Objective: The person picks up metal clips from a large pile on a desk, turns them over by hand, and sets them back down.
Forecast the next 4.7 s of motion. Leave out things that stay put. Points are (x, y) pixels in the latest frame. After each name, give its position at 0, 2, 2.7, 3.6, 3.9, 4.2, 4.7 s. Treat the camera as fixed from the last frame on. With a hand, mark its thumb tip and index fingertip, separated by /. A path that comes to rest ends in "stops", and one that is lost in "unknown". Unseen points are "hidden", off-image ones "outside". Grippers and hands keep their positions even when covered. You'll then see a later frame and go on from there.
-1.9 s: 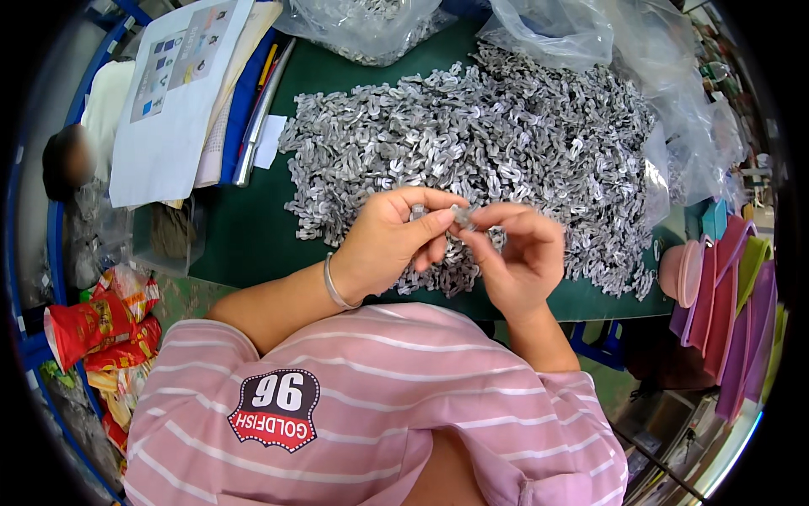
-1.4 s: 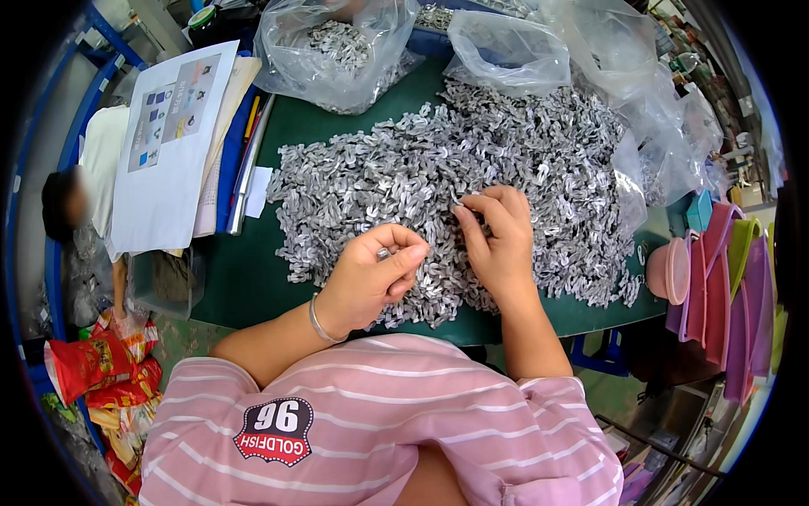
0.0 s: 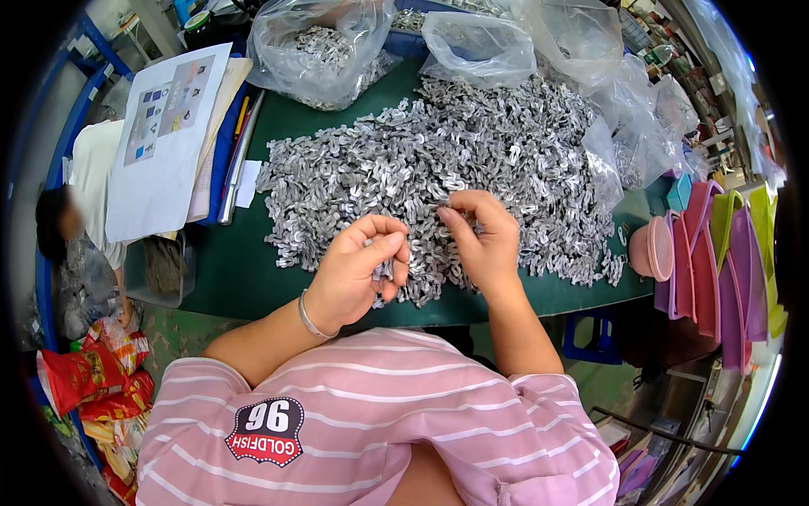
left hand: (400, 236)/(405, 232) (409, 234)/(418, 228) (376, 222)/(388, 214) (301, 26)/(319, 40) (343, 87)/(349, 73) (390, 260)/(399, 234) (389, 306)/(403, 303)
right hand: (445, 213)/(451, 210) (434, 249)/(433, 235) (484, 159)/(476, 145) (468, 183)/(463, 172) (471, 184)/(467, 174) (470, 180)/(467, 171) (477, 256)/(479, 251)

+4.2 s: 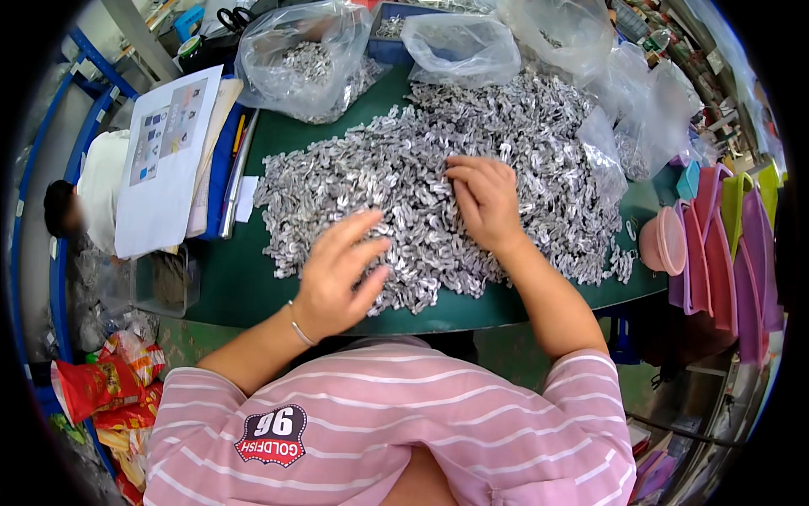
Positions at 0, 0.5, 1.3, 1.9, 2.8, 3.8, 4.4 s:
silver metal clip: hidden hidden hidden hidden hidden (426, 303) (426, 328)
left hand: (379, 267)/(385, 240) (386, 313)/(399, 310) (393, 322)/(390, 301) (400, 317)/(407, 304) outside outside (418, 343)/(418, 326)
right hand: (461, 183)/(457, 174) (471, 260)/(473, 255) (418, 314)/(420, 307) (424, 325)/(441, 306) (436, 301)/(435, 295) (442, 307)/(444, 299) (435, 326)/(434, 322)

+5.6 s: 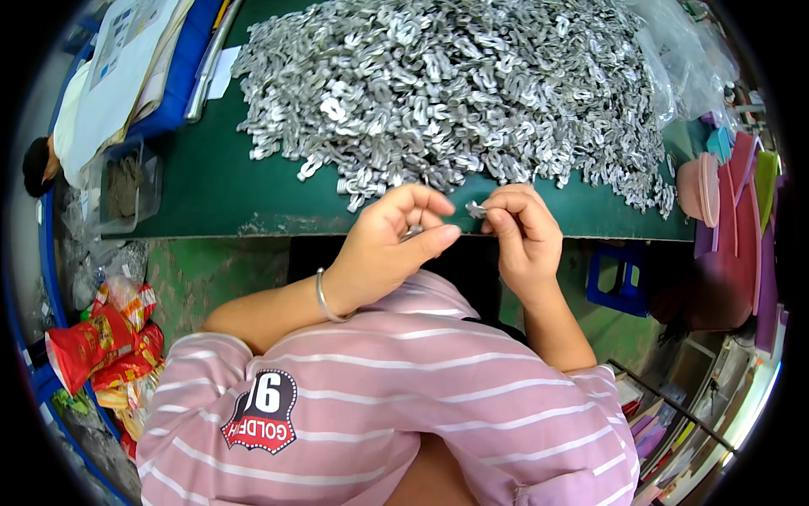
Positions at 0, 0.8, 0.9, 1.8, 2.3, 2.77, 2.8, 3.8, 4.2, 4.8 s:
silver metal clip: (477, 210) (470, 235) (454, 240) hidden hidden hidden hidden hidden hidden hidden
handful of silver metal clips: hidden hidden hidden (400, 218) (401, 221) (397, 221) (398, 223) (389, 219) (380, 223) (391, 236)
left hand: (451, 227)/(450, 214) (450, 226)/(467, 223) (448, 225)/(467, 227) (434, 218)/(436, 220) (442, 227)/(441, 208) (433, 223)/(444, 212) (432, 223)/(445, 213) (431, 228)/(427, 211) (424, 227)/(427, 211) (411, 211)/(427, 209)
right hand: (487, 211)/(489, 207) (462, 248)/(510, 236) (452, 259)/(492, 248) (463, 200)/(468, 181) (464, 227)/(472, 217) (460, 238)/(491, 214) (460, 240)/(498, 212) (451, 224)/(445, 217) (457, 221)/(457, 209) (464, 207)/(459, 198)

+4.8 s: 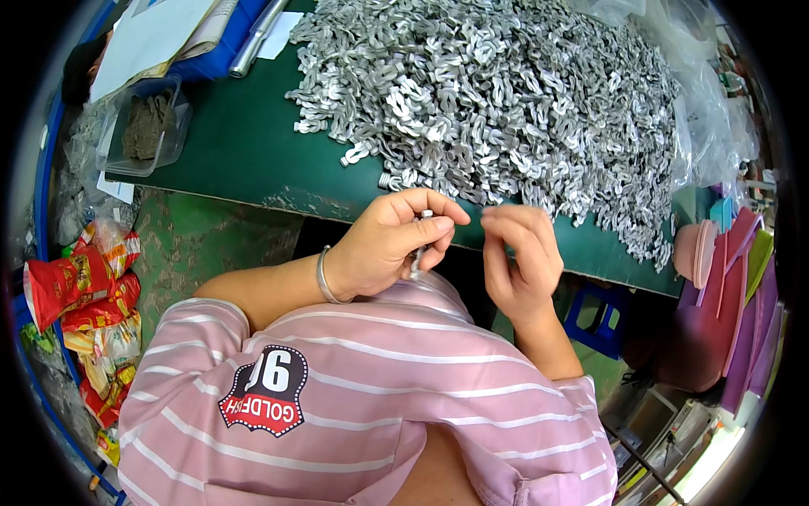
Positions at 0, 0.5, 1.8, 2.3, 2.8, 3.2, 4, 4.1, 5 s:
handful of silver metal clips: (421, 240) (403, 204) outside hidden hidden hidden hidden hidden hidden
left hand: (446, 222)/(459, 223) (423, 156)/(448, 172) outside outside outside outside outside outside outside
right hand: (492, 227)/(493, 219) (480, 212)/(482, 201) unknown

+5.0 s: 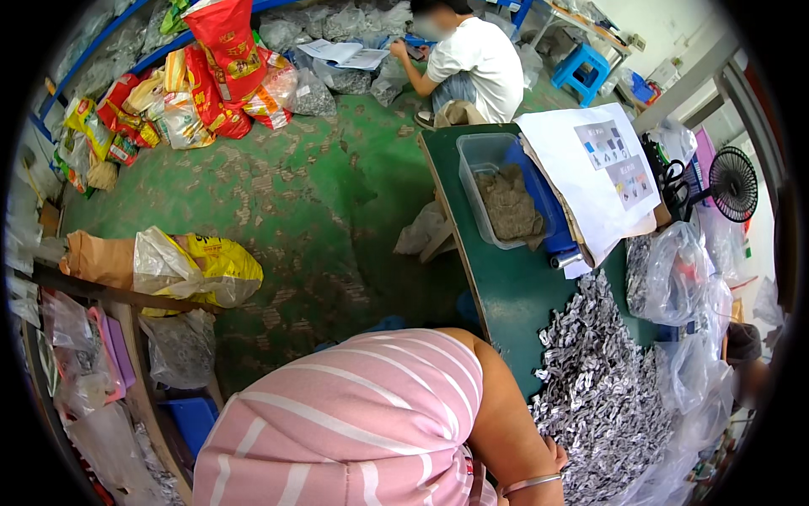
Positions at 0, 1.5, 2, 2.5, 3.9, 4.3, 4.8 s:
silver metal clip: hidden hidden hidden (532, 442) (517, 449) (528, 442) (508, 428)
left hand: outside outside (532, 475)/(535, 472) (512, 430)/(527, 427) (516, 452)/(525, 445) (519, 437)/(530, 432) (528, 422)/(524, 433)
right hand: (546, 442)/(554, 439) (542, 445)/(549, 440) (538, 445)/(543, 441) (549, 441)/(556, 440) (510, 448)/(514, 446) (518, 450)/(539, 455) (513, 444)/(529, 446)

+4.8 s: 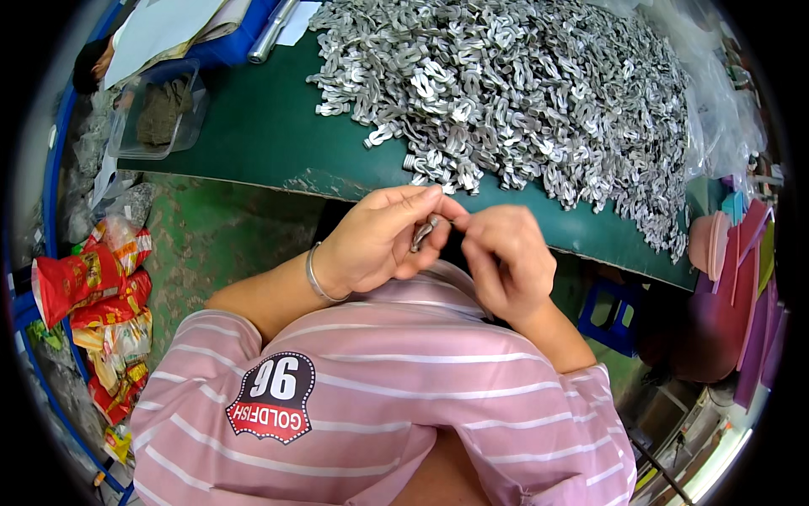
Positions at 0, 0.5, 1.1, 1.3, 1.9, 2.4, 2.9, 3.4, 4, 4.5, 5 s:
silver metal clip: (423, 233) (414, 203) (417, 204) (418, 205) (423, 212) (424, 212) (424, 212) (424, 213) hidden hidden hidden
silver metal clip: hidden hidden (465, 193) (466, 203) (462, 229) (472, 227) hidden hidden hidden hidden hidden
left hand: (439, 200)/(457, 212) (447, 211)/(446, 196) (447, 210)/(449, 189) (447, 213)/(450, 184) (460, 237)/(457, 214) (452, 216)/(460, 214) (441, 194)/(448, 203) (463, 225)/(465, 211) (451, 200)/(467, 199) (442, 192)/(448, 202) (447, 200)/(448, 203)
right hand: (458, 238)/(474, 226) (467, 197)/(483, 186) (483, 201)/(488, 184) (482, 207)/(491, 198) (471, 245)/(474, 231) (476, 244)/(512, 226) (467, 208)/(478, 195) (484, 227)/(481, 218) (483, 234)/(506, 225) (474, 191)/(482, 175) (466, 188)/(472, 168)

